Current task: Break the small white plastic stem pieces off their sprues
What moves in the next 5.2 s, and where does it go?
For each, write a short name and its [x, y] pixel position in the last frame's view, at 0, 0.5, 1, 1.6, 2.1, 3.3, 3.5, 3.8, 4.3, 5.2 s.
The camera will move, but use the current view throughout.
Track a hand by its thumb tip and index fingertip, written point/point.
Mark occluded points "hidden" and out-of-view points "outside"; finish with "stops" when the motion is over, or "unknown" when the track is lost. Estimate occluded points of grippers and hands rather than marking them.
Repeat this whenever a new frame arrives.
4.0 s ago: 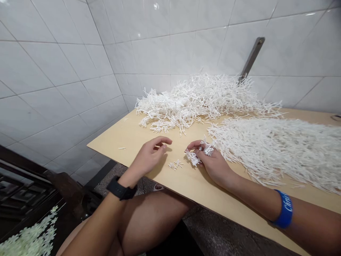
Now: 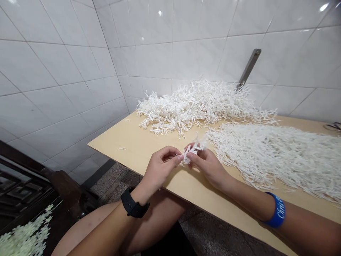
white plastic branched sprue: [193, 150] [192, 152] [194, 165] [194, 160] [193, 155] [191, 168] [194, 160] [195, 163] [193, 153] [203, 155]
left hand: [186, 157]/[182, 158] [186, 154]/[195, 151] [177, 146]/[187, 153] [172, 143]/[176, 138] [182, 143]/[186, 143] [182, 145]/[185, 155] [187, 153]/[191, 153] [184, 149]/[186, 155] [171, 145]/[174, 142] [186, 154]/[187, 147]
right hand: [187, 153]/[188, 153] [184, 159]/[188, 167] [184, 166]/[186, 175] [188, 154]/[188, 167] [189, 150]/[191, 163] [182, 163]/[182, 175] [186, 157]/[182, 166] [185, 157]/[191, 174] [190, 151]/[185, 153] [192, 155]/[192, 155]

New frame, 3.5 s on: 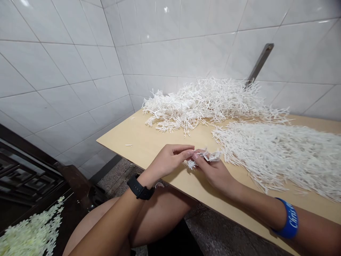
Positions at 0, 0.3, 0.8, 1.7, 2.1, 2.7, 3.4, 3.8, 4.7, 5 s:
white plastic branched sprue: [200, 157] [201, 160] [200, 151] [210, 153] [200, 156] [202, 154] [203, 154] [220, 143] [207, 151] [210, 147]
left hand: [193, 150]/[197, 151] [190, 147]/[192, 153] [177, 143]/[179, 139] [192, 151]/[193, 145] [193, 154]/[189, 160] [180, 147]/[181, 149] [197, 154]/[192, 166] [171, 155]/[164, 169] [200, 162]/[195, 166] [200, 161]/[186, 173]
right hand: [192, 155]/[188, 163] [191, 154]/[197, 171] [197, 149]/[191, 151] [198, 153]/[198, 152] [191, 160]/[194, 164] [198, 152]/[200, 158] [196, 150]/[199, 159] [214, 143]/[217, 149] [198, 148]/[201, 156] [201, 143]/[207, 151]

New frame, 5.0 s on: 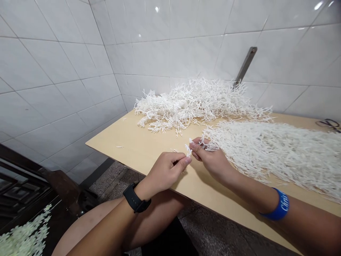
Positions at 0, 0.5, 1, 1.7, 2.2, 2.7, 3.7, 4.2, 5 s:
white plastic branched sprue: [199, 146] [217, 132] [204, 143] [196, 149] [192, 161] [194, 158] [200, 152] [200, 145] [196, 138]
left hand: [191, 160]/[177, 172] [225, 204]/[217, 213] [184, 152]/[181, 159] [184, 157]/[181, 155] [186, 163]/[178, 167] [188, 166]/[180, 176] [173, 145]/[171, 158] [182, 153]/[179, 160] [167, 148]/[170, 149]
right hand: [191, 142]/[197, 150] [200, 129]/[205, 134] [194, 140]/[192, 141] [183, 150]/[185, 155] [184, 163]/[186, 168] [185, 160]/[187, 165] [186, 155]/[188, 159] [188, 144]/[191, 148] [190, 126]/[187, 128]

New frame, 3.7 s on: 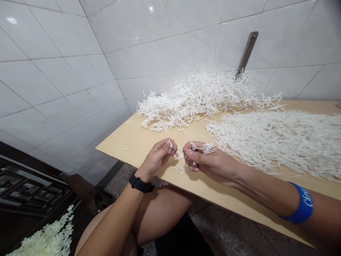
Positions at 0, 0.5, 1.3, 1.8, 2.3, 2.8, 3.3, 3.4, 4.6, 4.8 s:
white plastic branched sprue: [200, 149] [202, 142] [197, 135] [195, 155] [194, 152] [179, 154] [182, 152] [183, 147] [175, 155] [135, 136]
left hand: [174, 144]/[173, 156] [184, 150]/[183, 157] [170, 147]/[173, 148] [184, 155]/[190, 154] [183, 151]/[186, 149] [170, 147]/[173, 149] [170, 147]/[174, 143] [173, 150]/[174, 134] [182, 142]/[193, 154] [150, 128]/[159, 139]
right hand: [186, 153]/[189, 156] [190, 141]/[194, 145] [190, 123]/[187, 126] [197, 146]/[186, 148] [188, 156]/[186, 145] [193, 150]/[185, 152] [188, 157]/[186, 156] [189, 154]/[189, 157] [178, 164]/[198, 179] [179, 172]/[195, 186]

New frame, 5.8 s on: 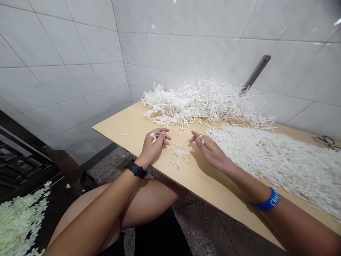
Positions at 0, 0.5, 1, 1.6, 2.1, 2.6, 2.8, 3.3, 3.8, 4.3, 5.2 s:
white plastic branched sprue: [156, 136] [147, 135] [143, 134] [157, 146] [261, 12] hidden hidden hidden hidden hidden hidden
bare white plastic sprue: hidden hidden hidden hidden hidden hidden [186, 103] [218, 89] [161, 191] hidden hidden
left hand: [167, 132]/[170, 132] [155, 128]/[163, 125] [148, 129]/[154, 125] [168, 140]/[173, 128] [172, 143]/[174, 134] [167, 137]/[171, 137] [166, 135]/[170, 136] [165, 133]/[167, 128] [157, 126]/[166, 130] [159, 127]/[166, 133] [156, 128]/[165, 125]
right hand: [195, 140]/[189, 143] [175, 156]/[172, 139] [207, 146]/[204, 137] [163, 136]/[166, 143] [250, 64]/[256, 42] [188, 118]/[192, 106] [183, 101]/[185, 103] [201, 65]/[195, 83] [184, 146]/[182, 150] [186, 109]/[190, 101] [190, 49]/[187, 62]

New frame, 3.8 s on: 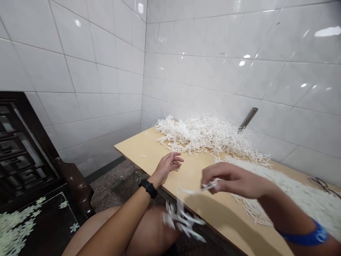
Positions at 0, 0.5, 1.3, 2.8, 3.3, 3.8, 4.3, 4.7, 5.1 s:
white plastic sprue full of stems: hidden hidden [187, 141] [189, 191] [167, 185] [108, 194] [163, 187] [193, 178] [199, 175]
left hand: [175, 152]/[180, 156] [176, 153]/[180, 158] [176, 154]/[179, 151] [193, 170]/[190, 184] [177, 163]/[173, 174] [119, 167]/[117, 182] [158, 167]/[166, 167] [195, 165]/[195, 170] [196, 174]/[192, 172]
right hand: [206, 172]/[202, 175] [196, 139]/[198, 133] [207, 106]/[204, 111] [219, 83]/[214, 87] [170, 176]/[164, 165] [226, 135]/[227, 140] [180, 152]/[172, 152] [202, 176]/[197, 182] [208, 174]/[205, 173]

